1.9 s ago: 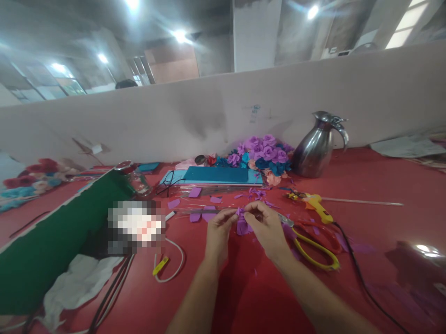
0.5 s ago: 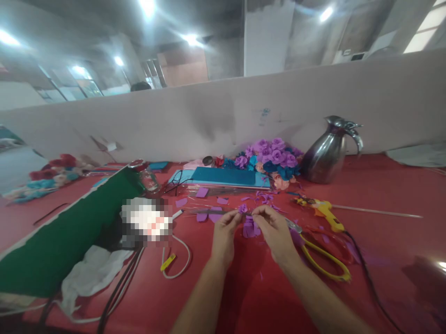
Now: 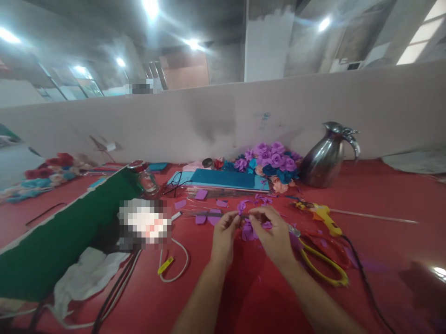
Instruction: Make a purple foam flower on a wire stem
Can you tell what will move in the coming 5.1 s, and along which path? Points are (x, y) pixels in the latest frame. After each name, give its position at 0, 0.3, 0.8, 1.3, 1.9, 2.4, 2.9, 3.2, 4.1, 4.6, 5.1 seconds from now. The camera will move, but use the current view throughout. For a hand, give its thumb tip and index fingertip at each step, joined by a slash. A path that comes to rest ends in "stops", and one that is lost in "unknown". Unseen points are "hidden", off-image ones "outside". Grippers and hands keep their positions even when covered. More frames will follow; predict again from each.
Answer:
purple foam flower on wire stem: (242, 208) (246, 213) (247, 215) (248, 214) (247, 214) (249, 214) (248, 212) (247, 213) (244, 212) (243, 214) (247, 216)

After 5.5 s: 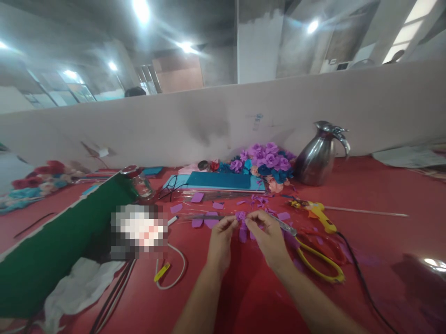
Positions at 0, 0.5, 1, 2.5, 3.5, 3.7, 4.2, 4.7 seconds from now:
purple foam flower on wire stem: (241, 216) (241, 216) (243, 217) (243, 217) (240, 216) (242, 217) (233, 208) (224, 207)
right hand: (248, 219)/(247, 225) (249, 219)/(248, 224) (247, 218)/(248, 220) (251, 220)/(251, 224) (253, 218)/(250, 219) (251, 218)/(248, 217) (258, 218)/(256, 221) (280, 218)/(279, 222)

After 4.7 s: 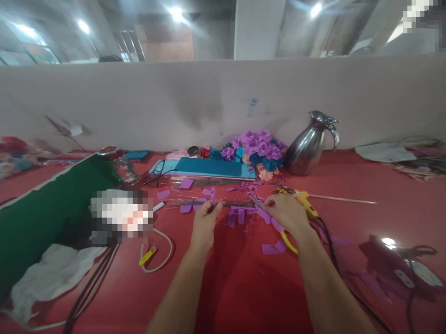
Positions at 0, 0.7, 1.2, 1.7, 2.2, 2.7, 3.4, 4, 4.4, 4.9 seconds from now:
purple foam flower on wire stem: (213, 194) (218, 197) (197, 199) (197, 200) (191, 198) (195, 198) (199, 197) (194, 199) (206, 196) (199, 199)
purple foam petal piece: hidden hidden (232, 220) (232, 219) (233, 218) (222, 201) (226, 204) (226, 201) (223, 201) (219, 201)
left hand: (224, 203)/(222, 205) (226, 210)/(227, 204) (198, 209)/(200, 206) (196, 211)/(198, 210) (193, 206)/(194, 206) (217, 202)/(213, 203) (216, 199)/(217, 200) (213, 196)/(218, 201) (229, 204)/(222, 211) (223, 202)/(215, 210)
right hand: (267, 205)/(265, 209) (239, 210)/(236, 212) (246, 210)/(241, 210) (237, 221)/(234, 224) (231, 220)/(225, 215) (224, 209)/(221, 202) (230, 205)/(232, 206) (229, 207)/(232, 208) (226, 210)/(228, 212) (232, 212)/(230, 217)

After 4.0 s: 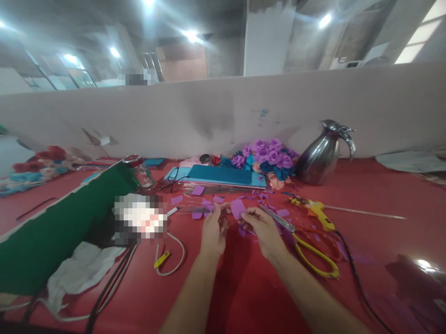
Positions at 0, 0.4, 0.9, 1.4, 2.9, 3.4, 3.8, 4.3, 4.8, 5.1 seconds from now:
purple foam flower on wire stem: (208, 205) (219, 203) (212, 205) (216, 205) (222, 206) (222, 206) (227, 205) (224, 207) (233, 204) (235, 203)
purple foam petal piece: (238, 208) (235, 208) (230, 208) (233, 212) (242, 214) (242, 215) (246, 216) (245, 214) (252, 213) (254, 220)
yellow-handled scissors: (303, 245) (303, 245) (303, 245) (303, 245) hidden hidden hidden (293, 236) (283, 220) (283, 220)
left hand: (226, 203)/(229, 208) (241, 211)/(234, 218) (235, 209)/(227, 217) (237, 211)/(226, 220) (246, 213)/(234, 222) (247, 214)/(236, 222) (250, 216)/(242, 220) (244, 213)/(232, 224) (255, 212)/(249, 213) (255, 217)/(251, 219)

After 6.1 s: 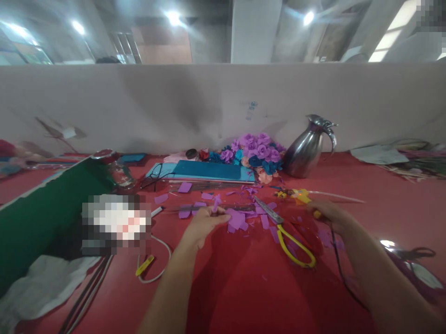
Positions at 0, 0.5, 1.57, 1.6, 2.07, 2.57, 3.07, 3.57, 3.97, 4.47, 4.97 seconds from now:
purple foam flower on wire stem: (217, 202) (228, 223) (229, 226) (229, 226) (229, 226) (229, 225) (230, 225) (229, 207) (232, 207) (233, 196) (242, 199)
purple foam petal piece: (236, 219) (240, 239) (238, 236) (238, 236) (238, 235) (238, 236) (239, 239) (246, 232) (245, 229) (251, 206) (255, 200)
yellow hot glue gun: (302, 198) (302, 213) (270, 243) (270, 243) (274, 241) (277, 236) (286, 227) (313, 198) (313, 203) stops
left hand: (233, 216)/(228, 216) (237, 237)/(236, 235) (237, 240)/(234, 237) (237, 240)/(233, 237) (237, 240)/(233, 237) (235, 240)/(232, 236) (236, 240)/(232, 236) (241, 229)/(240, 224) (243, 227)/(241, 220) (233, 207)/(234, 209) (243, 214)/(237, 215)
right hand: (304, 208)/(307, 207) (304, 219)/(304, 232) (272, 257)/(268, 252) (273, 257)/(268, 252) (274, 254)/(270, 248) (276, 249)/(271, 239) (286, 236)/(286, 242) (310, 200)/(317, 209) (266, 212)/(261, 208) (251, 201)/(248, 204) (260, 197)/(255, 200)

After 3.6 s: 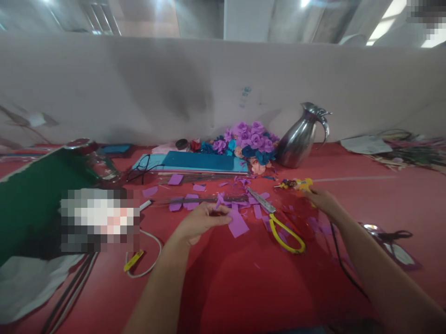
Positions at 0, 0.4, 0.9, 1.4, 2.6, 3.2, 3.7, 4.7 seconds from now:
purple foam flower on wire stem: (220, 199) (224, 200) (224, 188) (233, 191) (237, 197) (238, 195) (239, 195) (241, 198)
purple foam petal piece: (238, 224) (237, 221) (243, 198) (247, 192) (242, 197) (242, 194) (243, 194) (243, 198)
left hand: (232, 221)/(232, 216) (235, 220)/(232, 212) (225, 199)/(226, 202) (235, 206)/(228, 207) (238, 205)/(234, 206) unknown
right hand: (300, 190)/(306, 199) (258, 203)/(253, 199) (243, 193)/(240, 195) (252, 188)/(247, 192) (244, 193)/(240, 196) (243, 200)/(241, 199) (242, 200)/(241, 200) (242, 203)/(241, 205)

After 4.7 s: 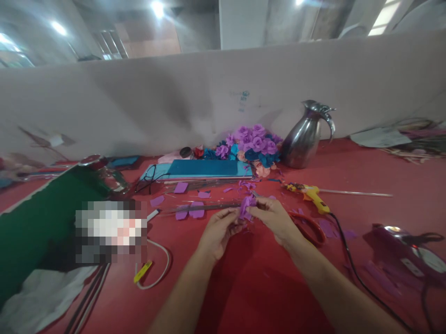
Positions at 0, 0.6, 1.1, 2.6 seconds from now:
purple foam flower on wire stem: (246, 204) (247, 204) (235, 201) (233, 202)
purple foam petal piece: (248, 204) (249, 204) (234, 196) (230, 198)
left hand: (242, 212)/(240, 213) (245, 216)/(242, 215) (234, 208)/(231, 207) (232, 211)/(224, 201)
right hand: (246, 209)/(246, 212) (245, 210)/(245, 212) (234, 217)/(232, 215) (238, 215)/(234, 216)

